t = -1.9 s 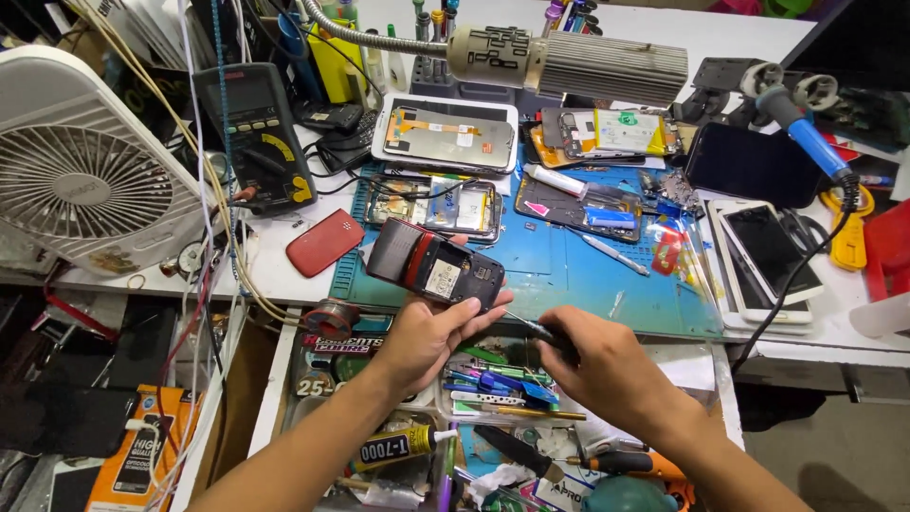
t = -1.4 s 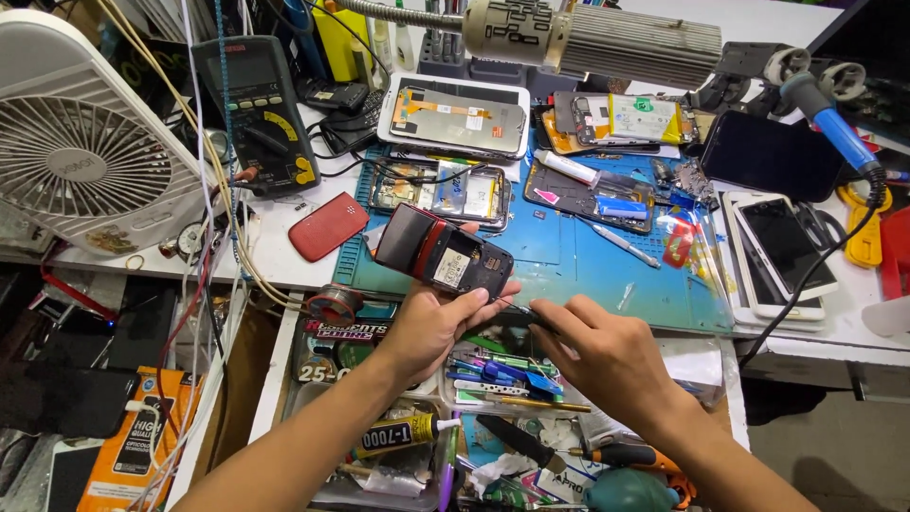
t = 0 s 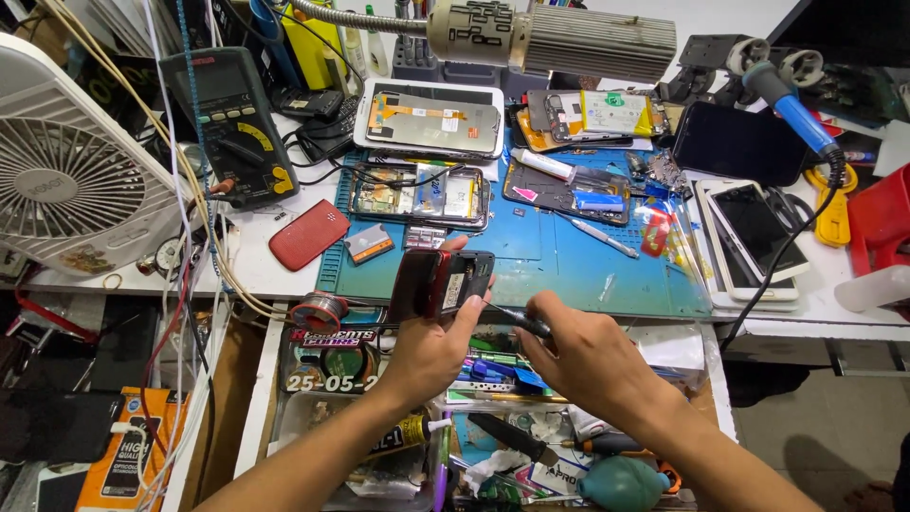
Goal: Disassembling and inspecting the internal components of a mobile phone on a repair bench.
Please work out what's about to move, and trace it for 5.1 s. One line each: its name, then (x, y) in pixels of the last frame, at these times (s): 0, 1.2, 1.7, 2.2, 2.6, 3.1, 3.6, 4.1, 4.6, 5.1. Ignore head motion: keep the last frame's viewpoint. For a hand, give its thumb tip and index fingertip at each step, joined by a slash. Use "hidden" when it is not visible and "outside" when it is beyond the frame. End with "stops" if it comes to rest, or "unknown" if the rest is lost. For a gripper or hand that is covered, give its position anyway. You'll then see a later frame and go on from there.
red and black slider phone: (444, 284) (456, 335) (461, 333) (462, 336) (447, 315) (461, 325) (380, 247) (396, 254) (445, 261) (443, 259)
left hand: (479, 297)/(465, 243) (465, 329)/(479, 278) (474, 328)/(471, 278) (481, 330)/(474, 280) (473, 306)/(462, 264) (485, 313)/(485, 279) (433, 258)/(432, 234) (439, 268)/(452, 261) (470, 291)/(469, 261) (464, 304)/(454, 247)
right hand: (519, 343)/(534, 327) (513, 306)/(492, 341) (497, 333)/(487, 349) (505, 338)/(506, 313) (494, 345)/(489, 324) (504, 331)/(489, 352) (537, 343)/(514, 329) (654, 267)/(657, 259) (532, 216)/(504, 209) (527, 214)/(521, 207)

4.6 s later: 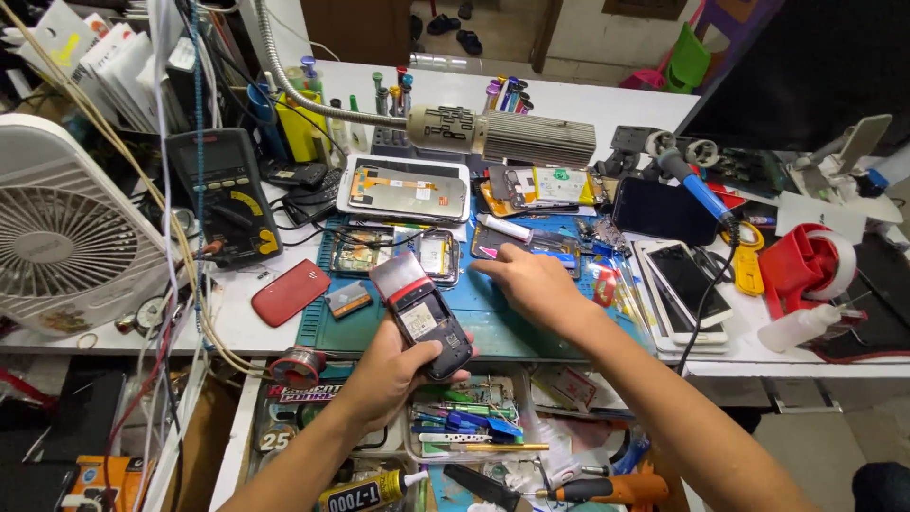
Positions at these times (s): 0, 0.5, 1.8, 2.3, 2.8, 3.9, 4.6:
red and black slider phone: (421, 313) (419, 310) (450, 309) stops
left hand: (444, 339)/(442, 313) (439, 351)/(429, 300) (449, 361)/(443, 296) (448, 369)/(446, 293) (446, 370)/(444, 294) (450, 363)/(433, 296) (451, 365)/(438, 294)
right hand: (497, 273)/(472, 267) (493, 271)/(487, 265) (480, 351)/(467, 333) (468, 346)/(463, 335) (469, 343)/(459, 346) (481, 355)/(458, 341) (491, 348)/(472, 330)

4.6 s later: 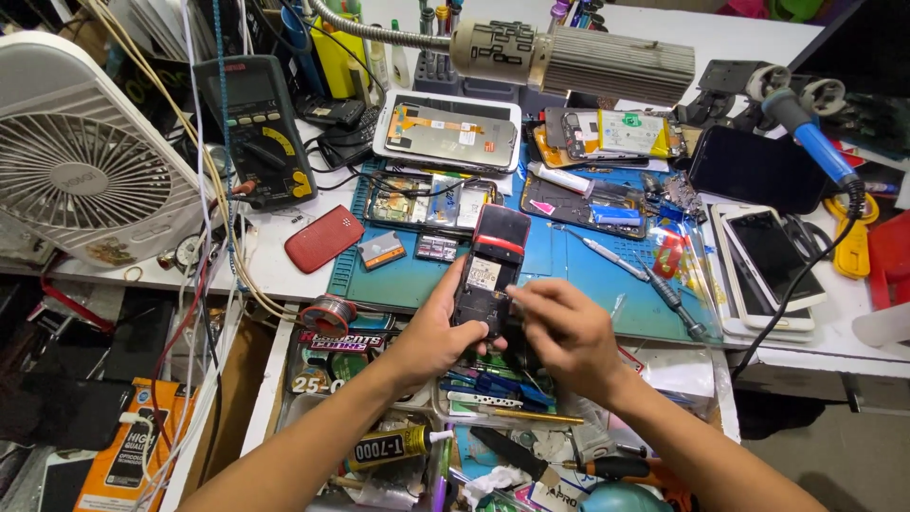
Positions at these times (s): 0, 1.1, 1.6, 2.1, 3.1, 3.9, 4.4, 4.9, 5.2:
red and black slider phone: (489, 273) (498, 271) (496, 273) (497, 275) (497, 275) (509, 276) stops
left hand: (485, 329)/(476, 251) (490, 322)/(482, 244) (497, 313)/(487, 252) (497, 318)/(494, 255) (496, 299)/(502, 257) (500, 317)/(507, 268) (498, 325)/(513, 297) (494, 306)/(511, 280) (501, 309)/(516, 275)
right hand: (530, 314)/(511, 294) (510, 305)/(536, 234) (519, 301)/(544, 233) (522, 301)/(546, 228) (511, 309)/(536, 232) (523, 308)/(567, 221) (519, 312)/(566, 224) (527, 298)/(568, 218) (531, 298)/(568, 217)

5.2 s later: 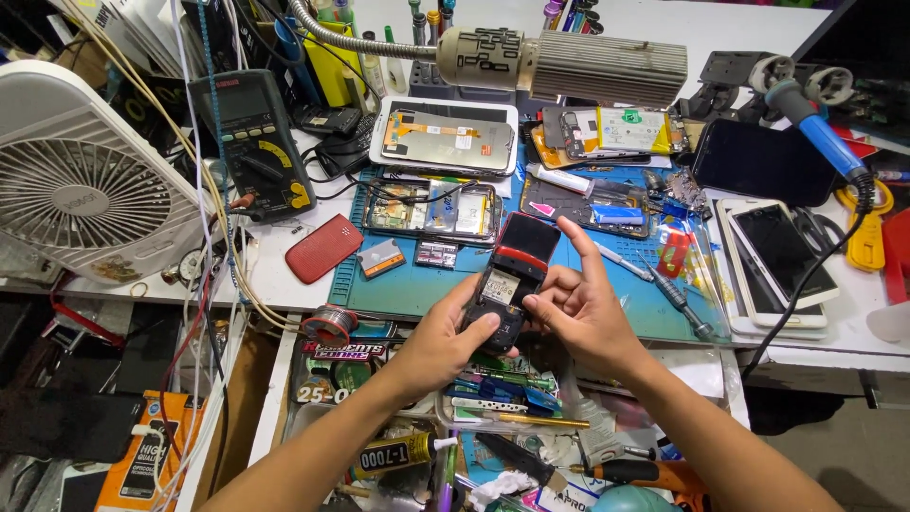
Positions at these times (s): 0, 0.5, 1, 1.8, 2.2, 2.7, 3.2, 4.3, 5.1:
red and black slider phone: (510, 282) (510, 296) (509, 301) (542, 297) (541, 297) (493, 314) (413, 305) (377, 272) (427, 283)
grey and orange phone battery: (380, 257) (380, 257) (380, 257) (380, 257) (380, 257) (380, 257) (360, 265) (494, 211) (436, 273)
left hand: (500, 316)/(516, 281) (451, 278)/(509, 271) (450, 280)/(509, 279) (506, 336)/(515, 292) (501, 335)/(512, 300) (502, 355)/(474, 278) (360, 258)/(476, 274) (326, 249)/(404, 233) (385, 258)/(460, 270)
right hand: (532, 303)/(567, 220) (524, 316)/(551, 229) (525, 314)/(545, 237) (574, 267)/(560, 228) (564, 272)/(557, 238) (517, 305)/(501, 288) (466, 265)/(410, 246) (488, 200)/(483, 210) (453, 283)/(433, 272)

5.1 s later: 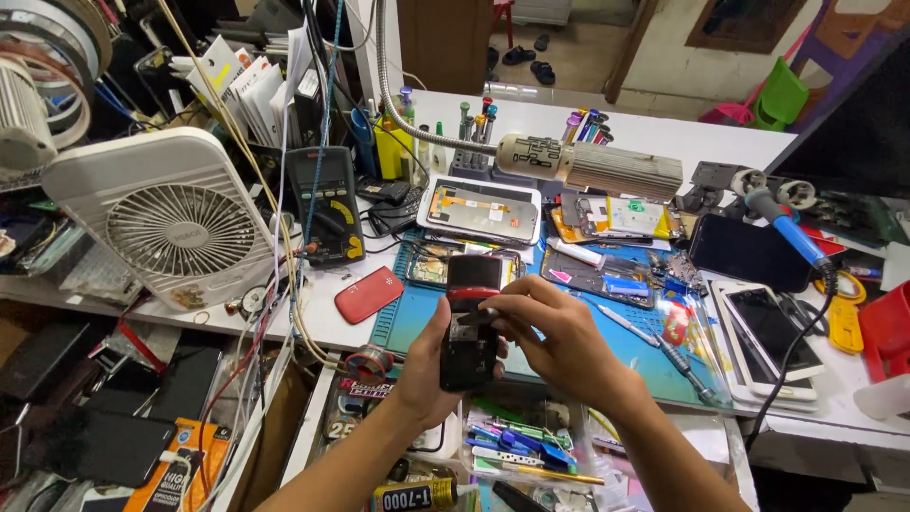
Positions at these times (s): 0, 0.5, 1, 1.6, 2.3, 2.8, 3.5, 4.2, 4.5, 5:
grey and orange phone battery: (475, 316) (471, 322) (475, 332) (468, 329) (473, 324) (473, 320) (473, 327) (480, 336) (482, 329) (484, 316)
left hand: (440, 297)/(498, 313) (444, 297)/(496, 307) (452, 301)/(507, 336) (449, 300)/(497, 308) (458, 298)/(482, 286) (461, 295)/(485, 286) (462, 304)/(484, 300) (473, 315)/(492, 309) (469, 311)/(493, 295) (462, 301)/(469, 264)
right hand: (498, 319)/(483, 309) (492, 329)/(483, 308) (503, 330)/(491, 316) (494, 333)/(490, 315) (486, 334)/(478, 316) (485, 334)/(475, 314) (489, 321)/(491, 263) (479, 325)/(471, 327) (488, 317)/(476, 322) (485, 313)/(479, 294)

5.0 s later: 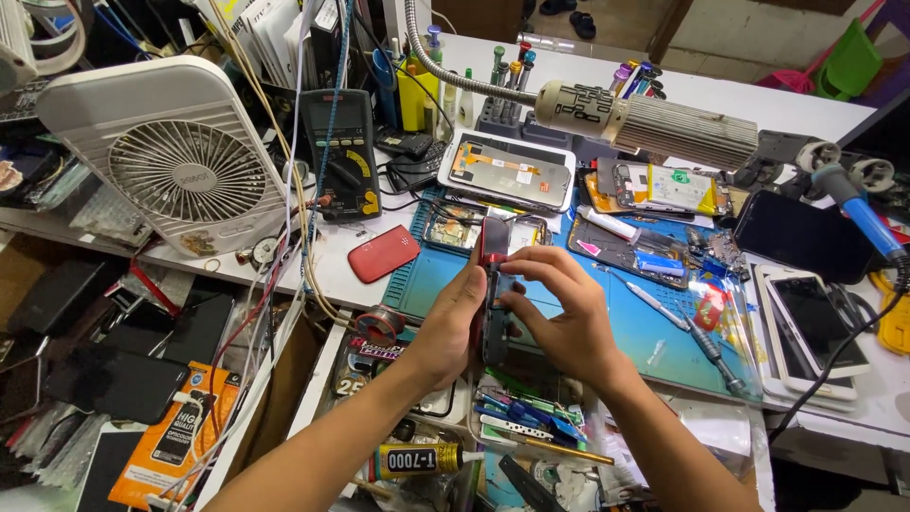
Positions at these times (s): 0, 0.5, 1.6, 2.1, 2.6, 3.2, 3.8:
red and black slider phone: (493, 292) (484, 291) (501, 290) (506, 289) (509, 290) (507, 291) (495, 273)
left hand: (481, 272)/(491, 232) (467, 268)/(471, 228) (501, 285)/(493, 281) (498, 283)/(482, 286) (505, 283)/(489, 287) (505, 283)/(488, 287) (467, 259)/(476, 266)
right hand: (505, 287)/(501, 266) (492, 302)/(484, 294) (506, 303)/(500, 281) (511, 301)/(509, 286) (513, 300)/(511, 288) (513, 296)/(508, 284) (504, 294)/(514, 251)

